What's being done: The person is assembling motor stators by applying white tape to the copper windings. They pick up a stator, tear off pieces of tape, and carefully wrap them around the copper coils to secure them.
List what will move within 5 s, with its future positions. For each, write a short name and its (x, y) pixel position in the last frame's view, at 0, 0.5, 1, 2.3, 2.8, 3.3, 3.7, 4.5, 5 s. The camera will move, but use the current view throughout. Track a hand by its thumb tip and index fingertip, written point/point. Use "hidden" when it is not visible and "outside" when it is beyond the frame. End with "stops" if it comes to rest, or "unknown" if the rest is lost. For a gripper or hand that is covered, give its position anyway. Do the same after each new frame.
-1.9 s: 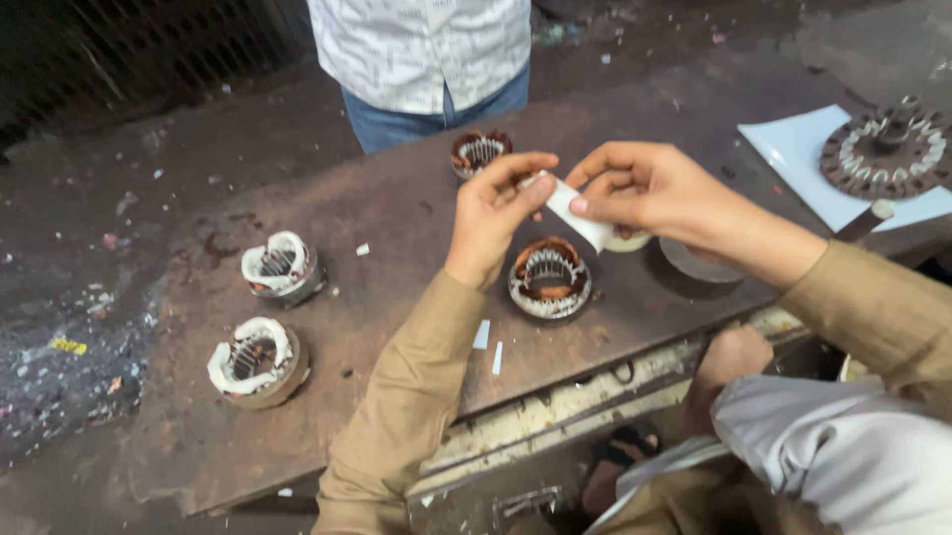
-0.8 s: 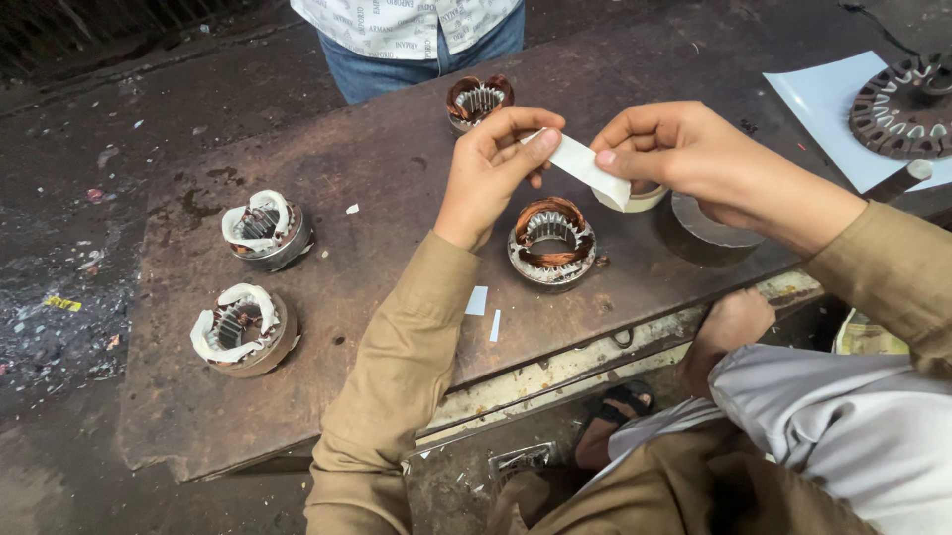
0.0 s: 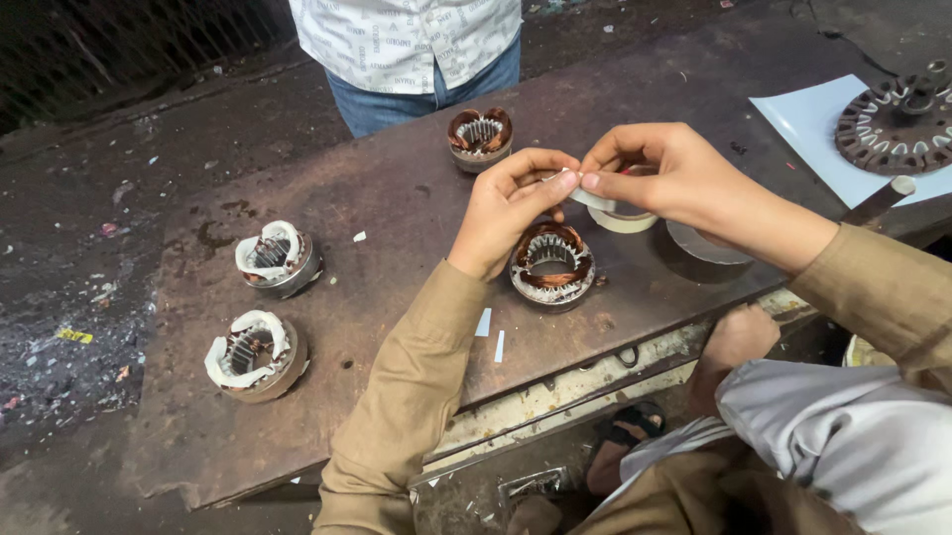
strip of white tape: (589, 195) (587, 191) (600, 201) hidden hidden hidden (842, 377) (836, 339) (684, 360)
left hand: (565, 179)/(572, 165) (562, 182)/(562, 167) (579, 188)/(582, 176) (612, 212)/(608, 211) (613, 214)/(609, 213) (606, 221)/(603, 221) (588, 202)/(587, 193) outside (440, 447)/(435, 432)

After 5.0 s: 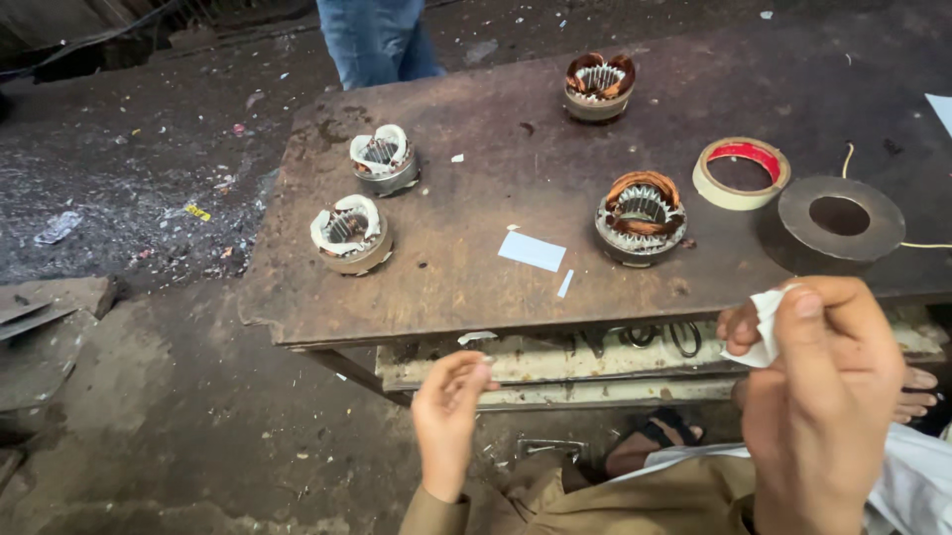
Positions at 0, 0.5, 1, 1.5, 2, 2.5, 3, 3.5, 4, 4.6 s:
strip of white tape: (762, 327) (737, 320) (733, 308) (564, 358) (559, 362) (585, 323) (652, 283) (649, 277) (652, 270) (646, 267)
left hand: (484, 365)/(483, 352) (452, 330)/(435, 341) (451, 330)/(436, 336) (544, 375)/(541, 327) (541, 365)/(546, 336) (562, 327)/(575, 302) (632, 275)/(643, 228) (631, 270)/(632, 231) (636, 268)/(648, 219) (640, 231)/(651, 215)
right hand: (801, 302)/(778, 314) (771, 295)/(751, 310) (763, 294)/(743, 304) (563, 348)/(573, 349) (565, 351)/(571, 355) (590, 344)/(585, 323) (660, 291)/(664, 290) (655, 277)/(652, 285) (655, 267)/(652, 280) (645, 251)/(640, 263)

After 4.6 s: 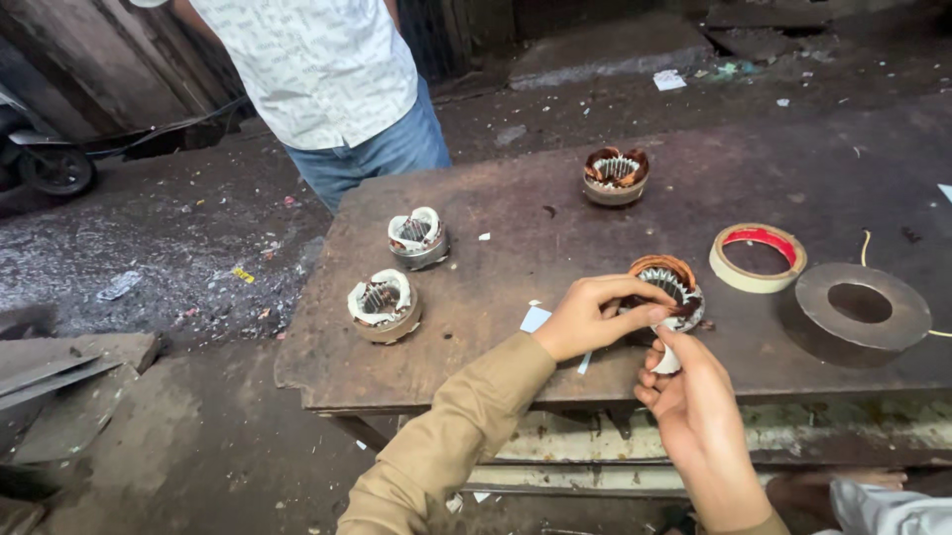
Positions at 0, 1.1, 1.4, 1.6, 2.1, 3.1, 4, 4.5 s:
strip of white tape: (669, 348) (670, 294) (665, 293) (668, 287) (663, 293) (666, 320) stops
left hand: (660, 313)/(670, 297) (668, 304)/(663, 300) (659, 301)/(659, 297) (659, 300)/(642, 291) (664, 326)/(666, 302) (657, 350)/(675, 303) (644, 358)/(670, 313) (636, 326)/(678, 315)
right hand: (667, 332)/(663, 344) (697, 276)/(701, 264) (672, 291)/(678, 270) (668, 282)/(674, 258) (668, 281)/(673, 263) (677, 275)/(681, 272) (678, 283)/(682, 285) (673, 283)/(680, 284)

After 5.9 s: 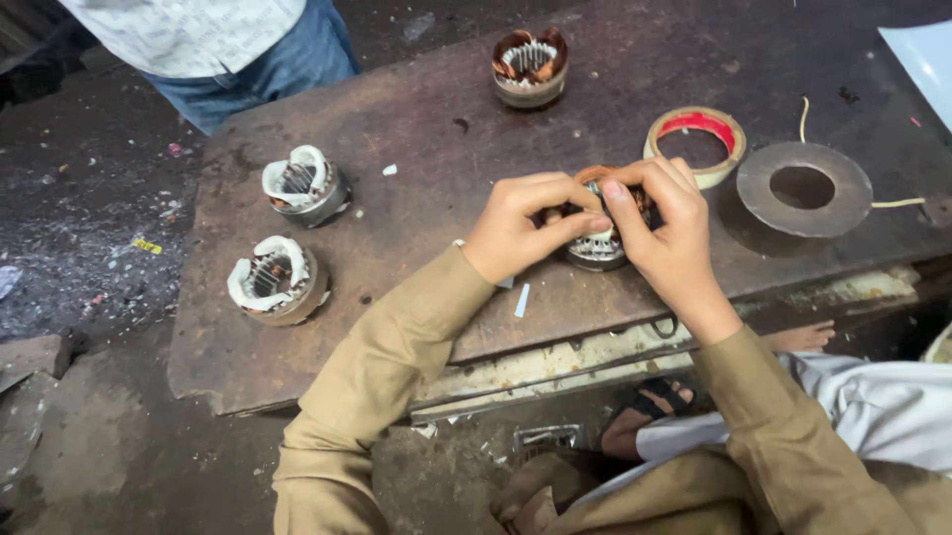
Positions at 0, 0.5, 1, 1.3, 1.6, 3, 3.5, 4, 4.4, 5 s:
left hand: (596, 226)/(594, 212) (597, 209)/(604, 186) (597, 231)/(597, 213) (609, 224)/(591, 214) (606, 227)/(601, 210) (609, 235)/(603, 219) stops
right hand: (608, 187)/(610, 187) (609, 183)/(609, 171) (614, 176)/(616, 164) (612, 178)/(614, 164) (612, 177)/(615, 165) (613, 184)/(615, 176) stops

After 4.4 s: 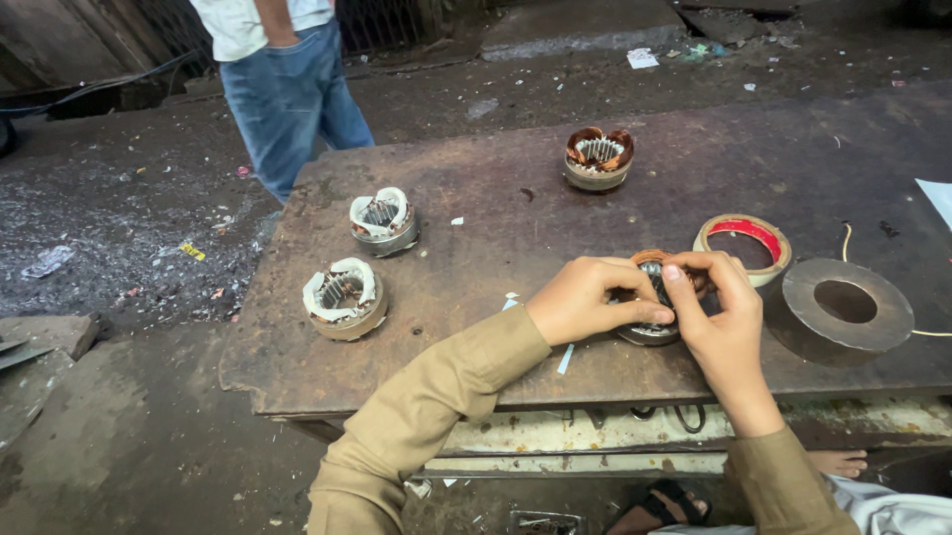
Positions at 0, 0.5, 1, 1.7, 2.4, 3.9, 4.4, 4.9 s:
left hand: (662, 320)/(653, 306) (661, 320)/(652, 306) (661, 317)/(656, 304) (668, 322)/(645, 311) (671, 329)/(633, 315) (659, 318)/(641, 308) (655, 313)/(651, 308) (669, 330)/(651, 318)
right hand: (669, 272)/(671, 264) (668, 272)/(671, 264) (671, 271)/(675, 261) (670, 271)/(686, 256) (672, 275)/(688, 262) (679, 290)/(680, 280) (674, 276)/(677, 274) (676, 292)/(678, 289)

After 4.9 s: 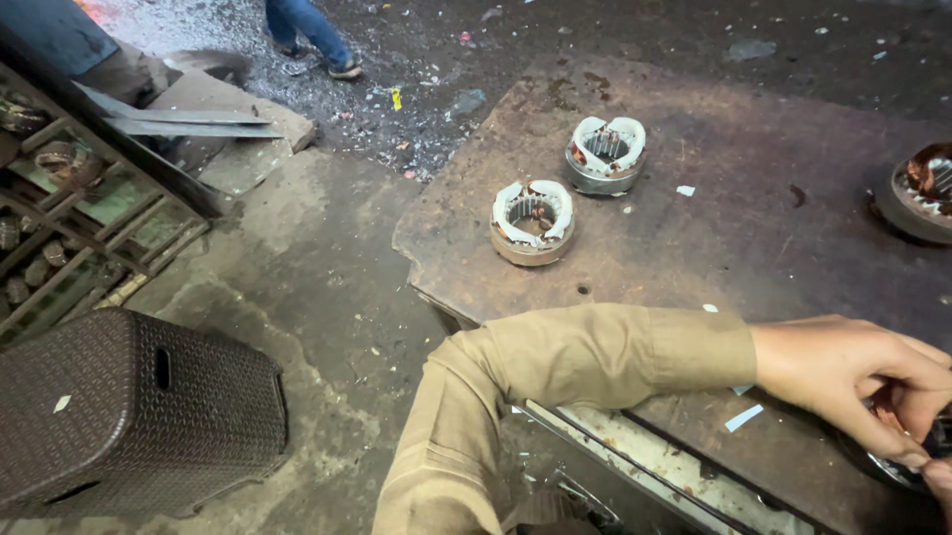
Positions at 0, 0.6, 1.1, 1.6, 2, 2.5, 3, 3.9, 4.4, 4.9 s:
strip of white tape: hidden (925, 450) (927, 455) (916, 451) (917, 454) (917, 454) (915, 451) (894, 451) (819, 428) (810, 442)
left hand: (910, 465)/(888, 434) (902, 461)/(899, 434) (892, 457)/(912, 442) (893, 441)/(921, 444) (892, 420)/(924, 441) (896, 423)/(926, 441) (895, 419)/(922, 434) (888, 431)/(923, 446) (799, 402)/(819, 415) (795, 411)/(811, 429)
right hand: (931, 411)/(934, 407) (915, 415)/(921, 410) (909, 421)/(918, 413) (902, 420)/(913, 411) (898, 417)/(913, 407) (892, 412)/(907, 399) (885, 407)/(905, 393) unknown

